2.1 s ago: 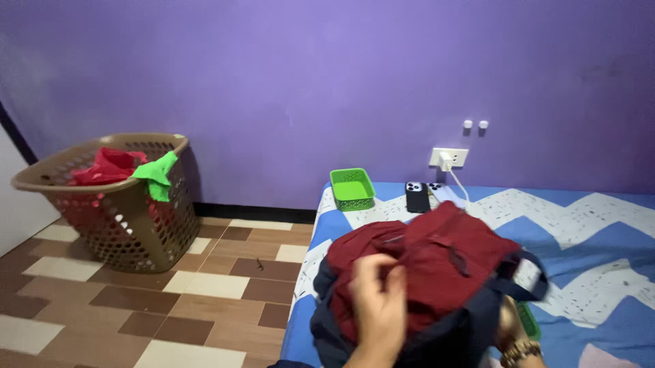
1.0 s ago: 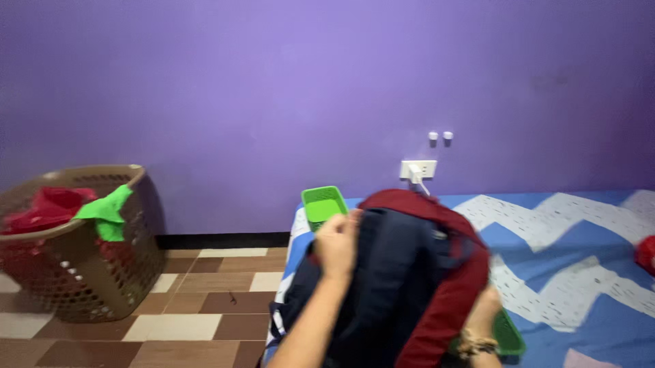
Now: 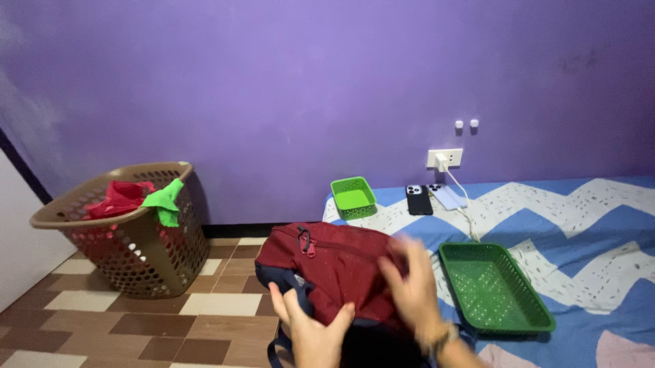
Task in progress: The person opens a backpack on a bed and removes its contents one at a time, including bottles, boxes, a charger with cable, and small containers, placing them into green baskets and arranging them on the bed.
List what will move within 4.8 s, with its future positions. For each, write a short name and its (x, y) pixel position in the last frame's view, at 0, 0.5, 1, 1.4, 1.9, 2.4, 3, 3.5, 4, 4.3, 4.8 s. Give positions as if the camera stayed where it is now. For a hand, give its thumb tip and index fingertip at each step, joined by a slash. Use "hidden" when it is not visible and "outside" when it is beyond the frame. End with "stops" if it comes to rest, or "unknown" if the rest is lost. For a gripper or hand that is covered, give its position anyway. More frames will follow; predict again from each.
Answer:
red and navy backpack: (343, 286) (325, 316) (339, 311) (325, 332) (342, 316) (335, 346) (356, 325) (380, 321) (371, 346) (364, 354) (368, 334)
left hand: (353, 307)/(296, 285) (312, 365)/(294, 337) (281, 341)/(268, 305) outside outside outside (297, 339)/(272, 316) (367, 342)/(340, 336) (319, 322)/(301, 353) (349, 361)/outside outside
right hand: (381, 264)/(396, 243) (333, 304)/(350, 325) (335, 321)/(343, 320) (377, 329)/(394, 282) (402, 274)/(396, 253) (391, 289)/(384, 270) (411, 306)/(428, 304) (420, 288)/(433, 277) outside/(398, 350) outside outside

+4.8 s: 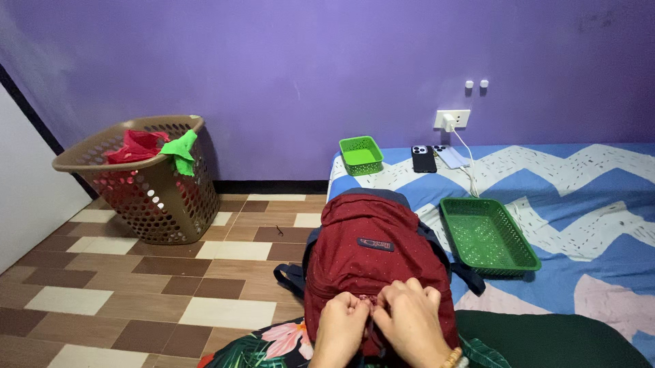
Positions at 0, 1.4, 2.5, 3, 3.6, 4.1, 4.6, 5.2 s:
red and navy backpack: (377, 268) (376, 275) (386, 277) (381, 278) (379, 263) (376, 264) (377, 268) (373, 275)
left hand: (367, 299)/(363, 312) (283, 269)/(280, 269) (396, 193)/(383, 188) (330, 262)/(343, 216) (331, 189)/(334, 169) (328, 196)/(321, 187) (329, 208)/(329, 202) (374, 299)/(373, 261)
right hand: (377, 308)/(381, 303) (475, 290)/(484, 296) (440, 246)/(448, 225) (405, 215)/(381, 198) (399, 238)/(395, 198) (399, 206)/(400, 207) (401, 226)/(403, 204) (421, 308)/(391, 280)

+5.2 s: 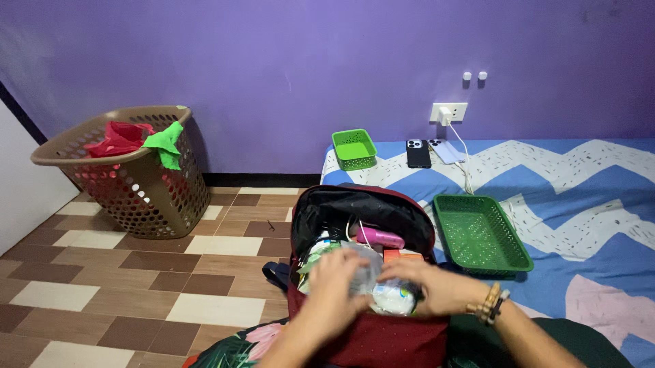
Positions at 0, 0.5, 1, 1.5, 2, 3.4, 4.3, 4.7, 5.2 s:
white packet with pink and blue print: (393, 296) (396, 315) (419, 257) (445, 272) (484, 289) (489, 310) stops
translucent gray plastic pouch: (363, 266) (363, 266) (363, 266) (363, 266) (370, 277) (382, 258) (512, 251) (497, 294) (491, 297)
small clear plastic case: (341, 283) (341, 283) (341, 283) (341, 283) (341, 283) (341, 283) (341, 283) (342, 277) (343, 269)
left hand: (366, 301)/(366, 264) (372, 342)/(371, 317) (415, 285)/(404, 252) (407, 282)/(401, 255) (360, 266)/(350, 242) (373, 236)/(365, 238) (361, 237)/(359, 234) (367, 286)/(362, 250) (338, 283)/(336, 263)
right hand: (413, 309)/(384, 281) (412, 326)/(387, 307) (435, 259)/(436, 229) (457, 261)/(452, 250) (497, 280)/(496, 284) (512, 264)/(536, 259) (519, 258)/(509, 248) (533, 279)/(538, 272) (504, 275)/(537, 255)

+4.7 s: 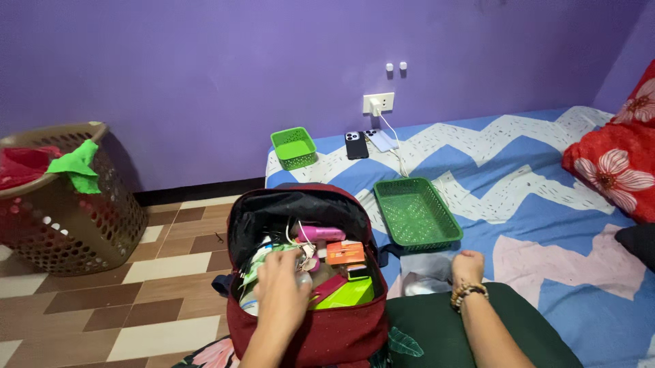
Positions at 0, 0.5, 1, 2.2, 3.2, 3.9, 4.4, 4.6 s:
small clear plastic case: (275, 285) (277, 273) (332, 254) (409, 240) (418, 236) stops
light green wipes pack: (256, 266) (256, 266) (256, 266) (256, 266) (266, 239) (355, 225) (438, 242) (420, 274)
left hand: (308, 285)/(299, 250) (281, 287)/(277, 268) (330, 261)/(324, 237) (352, 298)/(351, 285) (245, 246)/(258, 235) (363, 247)/(342, 212) (340, 244)/(318, 214) (312, 242)/(305, 222)
right hand: (459, 249)/(463, 242) (436, 250)/(460, 228) (357, 251)/(353, 222) (419, 246)/(407, 229) (312, 250)/(302, 211) (379, 229)/(372, 220) (451, 243)/(444, 232) (440, 273)/(428, 271)

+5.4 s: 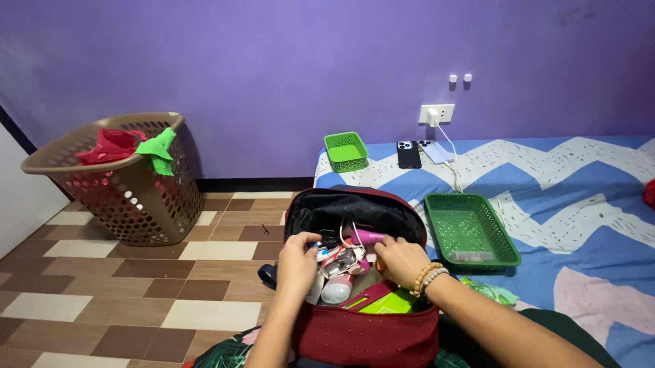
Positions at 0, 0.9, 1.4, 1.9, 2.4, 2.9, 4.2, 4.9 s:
orange soap box: (383, 262) (394, 254) (469, 231) (460, 247) stops
clear and red blister pack: (341, 262) (341, 262) (341, 262) (341, 262) (341, 262) (341, 262) (426, 214) (455, 238)
left hand: (318, 248)/(319, 238) (376, 251)/(374, 226) (391, 300)/(383, 260) (387, 305)/(386, 274) (361, 278)/(358, 256) (351, 338)/(337, 312) (422, 241)/(398, 200) (387, 282)/(377, 243)
right hand: (384, 268)/(383, 253) (407, 251)/(394, 220) (469, 228)/(460, 216) (458, 256)/(447, 240) (451, 259)/(444, 221) (396, 339)/(378, 317) (442, 217)/(430, 188) (454, 234)/(447, 225)

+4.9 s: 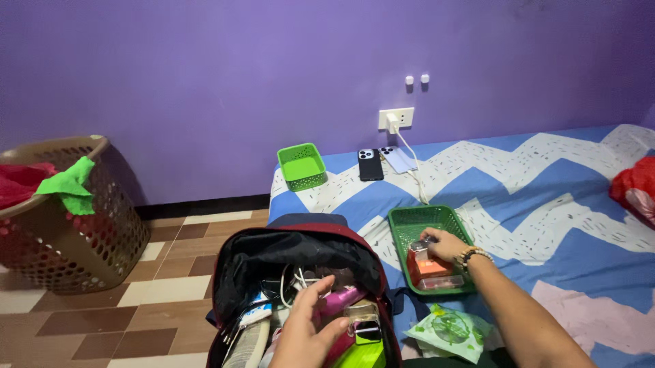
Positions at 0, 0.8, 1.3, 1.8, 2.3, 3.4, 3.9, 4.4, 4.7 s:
red and navy backpack: (301, 307) (301, 307) (301, 307) (301, 307) (307, 305) (305, 265) (299, 314) (303, 337) (303, 337)
red-labeled bottle with clear cap: (280, 348) (280, 348) (287, 334) (296, 328) (305, 322) hidden (285, 338) (289, 331) (291, 327)
small lime green basket: (302, 167) (302, 167) (302, 167) (302, 167) (302, 167) (307, 178) (499, 219) (532, 293) (534, 295)
left hand: (347, 322)/(333, 276) (264, 318)/(260, 298) (295, 344)/(281, 324) (307, 330)/(297, 309) (332, 280)/(325, 254) (320, 273)/(334, 238) (329, 281)/(332, 228) (312, 324)/(311, 276) (277, 334)/(278, 319)
right hand: (421, 248)/(413, 239) (396, 248)/(400, 241) (330, 336)/(317, 322) (310, 348)/(290, 312) (355, 242)/(351, 230) (326, 195)/(324, 195) (508, 255)/(503, 249) (524, 322)/(527, 317) (438, 276)/(440, 271)

